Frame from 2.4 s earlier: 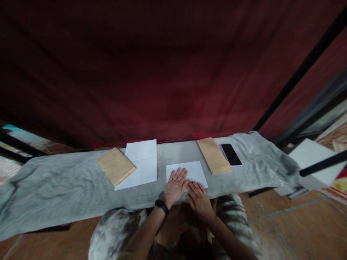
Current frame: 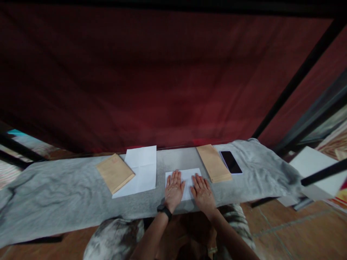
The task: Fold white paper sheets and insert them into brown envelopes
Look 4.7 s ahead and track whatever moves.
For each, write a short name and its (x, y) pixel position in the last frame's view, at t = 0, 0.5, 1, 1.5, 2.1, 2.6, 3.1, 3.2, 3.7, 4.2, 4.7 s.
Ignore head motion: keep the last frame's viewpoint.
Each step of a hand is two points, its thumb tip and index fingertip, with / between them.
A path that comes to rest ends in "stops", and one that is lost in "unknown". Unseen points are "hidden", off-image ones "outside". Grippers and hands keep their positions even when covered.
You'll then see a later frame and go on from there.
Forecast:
folded white paper sheet: (184, 185) (183, 185) (183, 185) (186, 182) (180, 193) (182, 183) (182, 190) (182, 190) (181, 182) (180, 179) (180, 178)
left hand: (182, 184)/(180, 173) (170, 188)/(166, 178) (172, 184)/(171, 184) (172, 187)/(172, 186) (167, 187)/(172, 189) (174, 182)/(173, 178) (169, 211)/(174, 198) (170, 208)/(175, 199) (175, 194)/(175, 193) (172, 181)/(170, 182) (172, 181)/(168, 181)
right hand: (192, 188)/(193, 177) (192, 188)/(192, 176) (192, 188)/(192, 177) (202, 180)/(200, 173) (197, 204)/(189, 202) (201, 201)/(192, 196) (201, 200)/(193, 193) (200, 200)/(191, 193) (197, 191)/(193, 185) (193, 179)/(194, 172) (192, 177)/(191, 172)

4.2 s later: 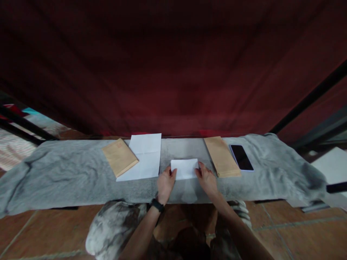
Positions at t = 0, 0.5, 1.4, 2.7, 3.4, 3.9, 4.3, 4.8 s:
folded white paper sheet: (184, 169) (184, 169) (184, 168) (184, 168) (185, 169) (181, 150) (184, 170) (184, 170)
left hand: (175, 171)/(173, 171) (175, 170)/(171, 170) (188, 173)/(187, 164) (186, 176)/(185, 165) (186, 179)/(184, 166) (181, 179)/(181, 165) (185, 181)/(185, 175) (188, 173)/(187, 164)
right hand: (198, 171)/(199, 164) (196, 169)/(196, 163) (192, 173)/(192, 164) (190, 179)/(192, 167) (188, 163)/(188, 159) (190, 156)/(188, 156) (193, 181)/(188, 179) (192, 182)/(187, 177)

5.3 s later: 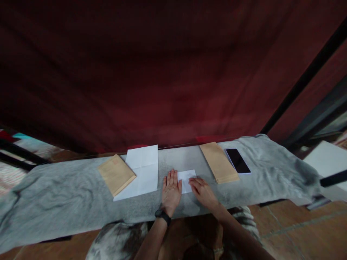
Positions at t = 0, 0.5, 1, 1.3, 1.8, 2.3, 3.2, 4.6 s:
folded white paper sheet: (183, 182) (181, 181) (182, 182) (181, 182) (184, 183) (180, 176) (186, 187) (183, 185)
left hand: (179, 182)/(176, 172) (179, 183)/(178, 172) (179, 184)/(176, 174) (179, 188)/(173, 177) (178, 189)/(173, 177) (169, 184)/(171, 177) (173, 182)/(172, 181) (178, 185)/(176, 175)
right hand: (192, 185)/(187, 184) (184, 184)/(183, 175) (185, 184)/(185, 174) (185, 184)/(185, 174) (190, 175)/(187, 171) (190, 176)/(187, 175) (198, 180)/(197, 183) (191, 186)/(190, 175)

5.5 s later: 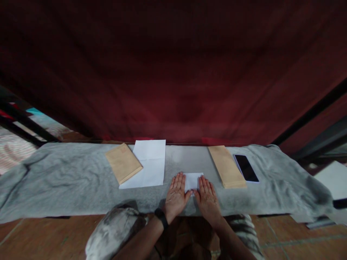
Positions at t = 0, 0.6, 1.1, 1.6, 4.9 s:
left hand: (190, 192)/(186, 177) (190, 196)/(191, 184) (191, 195)/(191, 181) (190, 192)/(189, 178) (192, 194)/(190, 181)
right hand: (197, 192)/(200, 179) (198, 192)/(200, 179) (195, 184)/(195, 174) (197, 183)/(195, 174) (183, 189)/(183, 179)

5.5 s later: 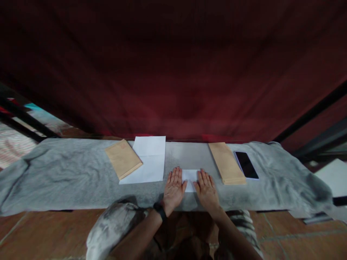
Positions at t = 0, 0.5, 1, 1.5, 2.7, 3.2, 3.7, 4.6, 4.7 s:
left hand: (185, 183)/(182, 170) (192, 188)/(189, 174) (188, 186)/(183, 173) (183, 183)/(180, 171) (181, 174)/(180, 177) (185, 177)/(185, 173) (180, 175)/(186, 172) (193, 192)/(191, 178) (192, 190)/(190, 176)
right hand: (196, 185)/(197, 173) (197, 185)/(200, 173) (195, 186)/(195, 174) (193, 190)/(195, 177) (192, 198)/(189, 182) (198, 181)/(195, 179) (204, 189)/(202, 183) (195, 178)/(192, 170) (192, 181)/(189, 172)

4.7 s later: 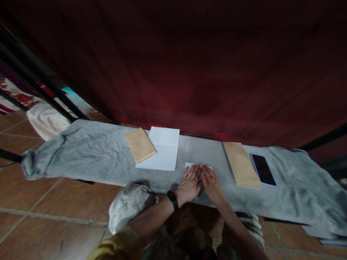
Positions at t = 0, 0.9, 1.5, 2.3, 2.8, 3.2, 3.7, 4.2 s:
left hand: (202, 184)/(201, 171) (193, 176)/(188, 164) (194, 179)/(193, 167) (193, 178)/(189, 166) (195, 179)/(190, 165) (205, 183)/(207, 172) (204, 177)/(204, 167) (195, 170)/(196, 164)
right hand: (204, 176)/(201, 167) (203, 181)/(207, 170) (201, 179)/(203, 168) (204, 182)/(209, 170) (206, 190)/(209, 177) stops

